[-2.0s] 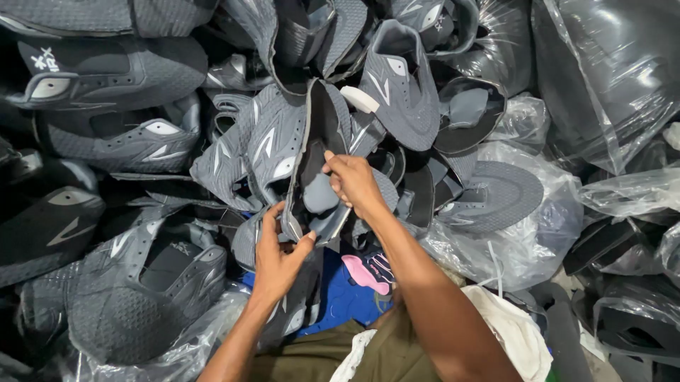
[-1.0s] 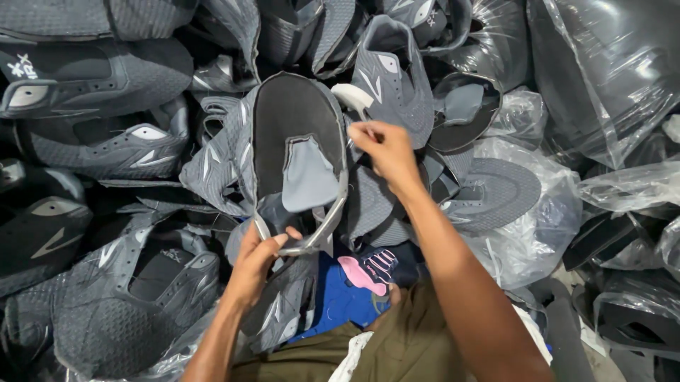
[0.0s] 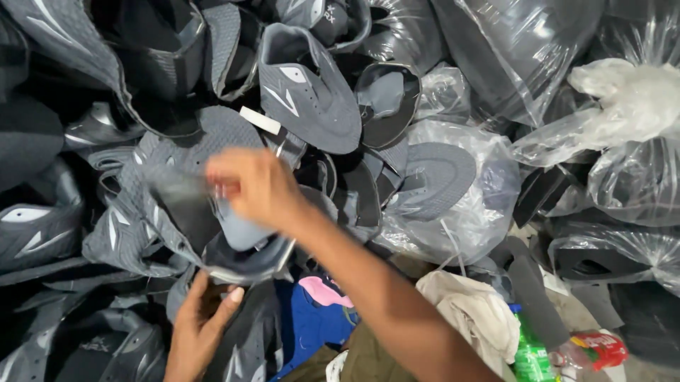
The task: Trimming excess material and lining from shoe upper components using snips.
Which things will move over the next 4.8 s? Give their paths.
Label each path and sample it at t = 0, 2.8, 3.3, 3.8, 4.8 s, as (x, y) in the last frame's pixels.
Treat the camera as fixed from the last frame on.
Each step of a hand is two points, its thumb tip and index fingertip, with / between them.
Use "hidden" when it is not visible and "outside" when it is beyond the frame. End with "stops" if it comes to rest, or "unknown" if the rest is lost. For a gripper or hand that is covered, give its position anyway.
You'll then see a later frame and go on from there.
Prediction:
gray shoe upper with white markings: (228, 221) hidden hidden (338, 173) (327, 189)
red-handled thread snips: (221, 189) hidden (365, 229) (354, 206) (366, 208)
right hand: (224, 184)/(218, 179) (280, 192)/(276, 192) (368, 221)/(341, 234) (350, 195)/(332, 200) (358, 216)/(359, 224)

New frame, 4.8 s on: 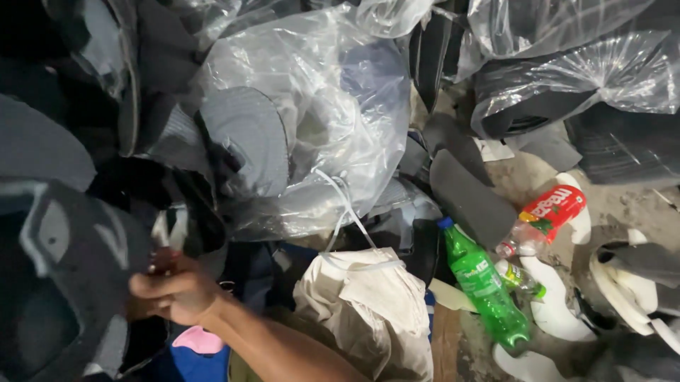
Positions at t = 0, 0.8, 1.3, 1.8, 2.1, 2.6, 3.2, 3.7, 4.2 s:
gray shoe upper with white markings: (58, 281) (35, 266) (71, 282) outside outside outside hidden outside hidden
red-handled thread snips: (165, 253) (166, 230) (170, 220) (23, 366) outside outside outside outside outside
right hand: (149, 280)/(166, 280) (152, 211)/(154, 231) (160, 209)/(159, 236) outside outside outside outside outside outside

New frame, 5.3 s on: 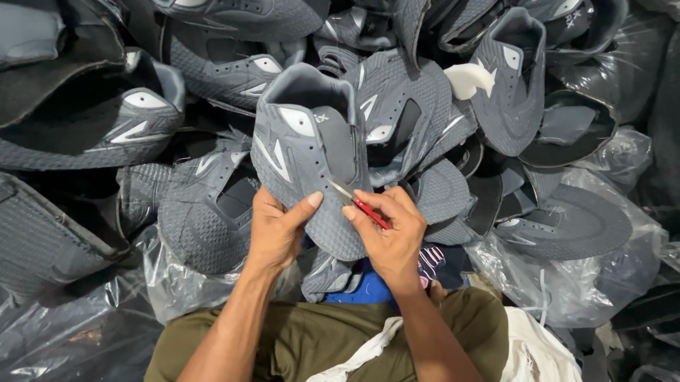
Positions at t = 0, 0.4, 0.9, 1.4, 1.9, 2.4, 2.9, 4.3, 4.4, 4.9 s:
gray shoe upper with white markings: (313, 161) (318, 164) (358, 184) (419, 161) (331, 161) (317, 166) (317, 175) (324, 181) (324, 182) (317, 170)
red-handled thread snips: (362, 206) (366, 201) (435, 189) (490, 178) (425, 174) (403, 186) (387, 190) (390, 196) (389, 194) (382, 192)
left hand: (319, 198)/(313, 171) (318, 199)/(311, 169) (330, 213)/(326, 166) (298, 176)/(287, 156) (307, 201)/(290, 147) (304, 208)/(307, 165) (306, 215)/(314, 173) (313, 216)/(314, 171) stops
right hand: (348, 211)/(360, 192) (364, 209)/(370, 192) (419, 188)/(400, 174) (465, 169)/(453, 145) (384, 176)/(385, 152) (388, 196)/(397, 173) (366, 196)/(386, 174) (379, 197)/(391, 186) (382, 196)/(390, 187) (370, 197)/(384, 184)

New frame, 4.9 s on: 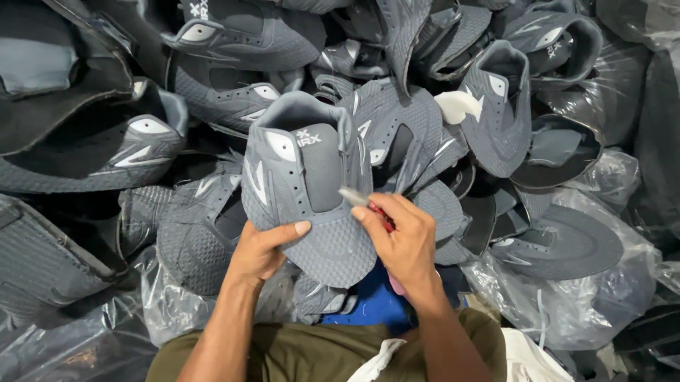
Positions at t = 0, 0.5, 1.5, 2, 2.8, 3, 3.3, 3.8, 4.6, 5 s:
gray shoe upper with white markings: (311, 189) (306, 185) (306, 180) (305, 187) (335, 196) (363, 175) (418, 168) (285, 153) (295, 168) (289, 157)
red-handled thread snips: (371, 208) (376, 205) (377, 214) (366, 220) (424, 190) (451, 184) (507, 178) (324, 208) (366, 216) (359, 197)
left hand: (304, 228)/(305, 189) (304, 226)/(304, 189) (300, 219)/(293, 179) (297, 216)/(290, 178) (309, 227)/(302, 181) (297, 205)/(288, 196) (241, 187)/(224, 190) (296, 233)/(305, 199) (296, 199)/(294, 179) (291, 196)/(283, 177)
right hand: (360, 212)/(373, 201) (361, 207)/(380, 193) (369, 215)/(378, 200) (349, 224)/(360, 208) (396, 199)/(401, 190) (417, 189)/(433, 186) (466, 171)/(481, 172) (299, 216)/(291, 199) (339, 214)/(341, 199) (346, 191)/(349, 179)

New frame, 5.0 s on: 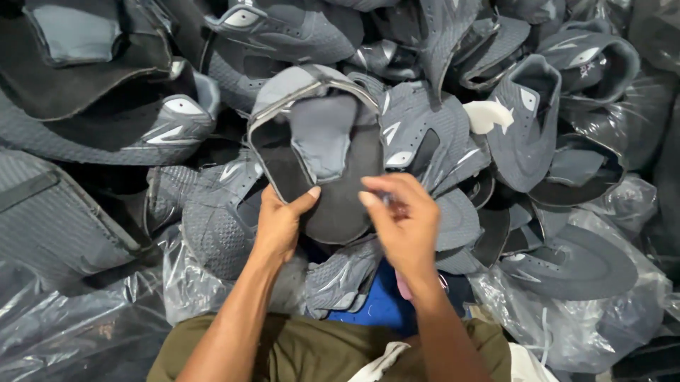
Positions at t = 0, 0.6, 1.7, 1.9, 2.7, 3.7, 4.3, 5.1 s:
gray shoe upper with white markings: (318, 154) (323, 157) (358, 191) (358, 179) (348, 183) (343, 183) (342, 182) (343, 198)
red-handled thread snips: (387, 201) (398, 205) (405, 232) (345, 199) (350, 190) (338, 204) (318, 192) (412, 178)
left hand: (317, 193)/(309, 173) (320, 193)/(317, 174) (332, 196)/(337, 183) (334, 203)/(332, 174) (311, 191)/(290, 170) (282, 179)/(284, 178) (280, 181)/(279, 176) (260, 176)/(263, 176)
right hand: (375, 194)/(379, 181) (370, 206)/(368, 210) (373, 223)/(378, 211) (314, 205)/(334, 170) (324, 195)/(324, 198) (324, 210)/(335, 189) (309, 198)/(323, 181) (390, 177)/(407, 171)

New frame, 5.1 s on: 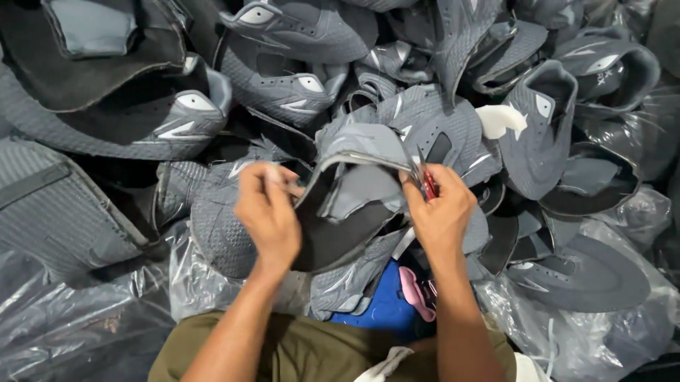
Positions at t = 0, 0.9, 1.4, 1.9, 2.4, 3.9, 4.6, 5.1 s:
gray shoe upper with white markings: (353, 196) (322, 206) (322, 217) (312, 213) (319, 217) (302, 220) stops
red-handled thread snips: (425, 179) (380, 153) (370, 164) (372, 164) (369, 165) (337, 200) (287, 197) (345, 209)
left hand: (271, 171)/(273, 171) (267, 170)/(266, 166) (239, 158)/(238, 164) (274, 182)/(267, 179) (241, 161)/(247, 179) (251, 181)/(251, 183) (254, 182)/(250, 186) (259, 179)/(243, 166)
right hand: (402, 177)/(420, 172) (367, 152)/(380, 154) (352, 161)/(372, 167) (355, 160)/(372, 165) (352, 162)/(372, 167) (319, 207)/(333, 183) (281, 208)/(290, 189) (332, 213)/(338, 201)

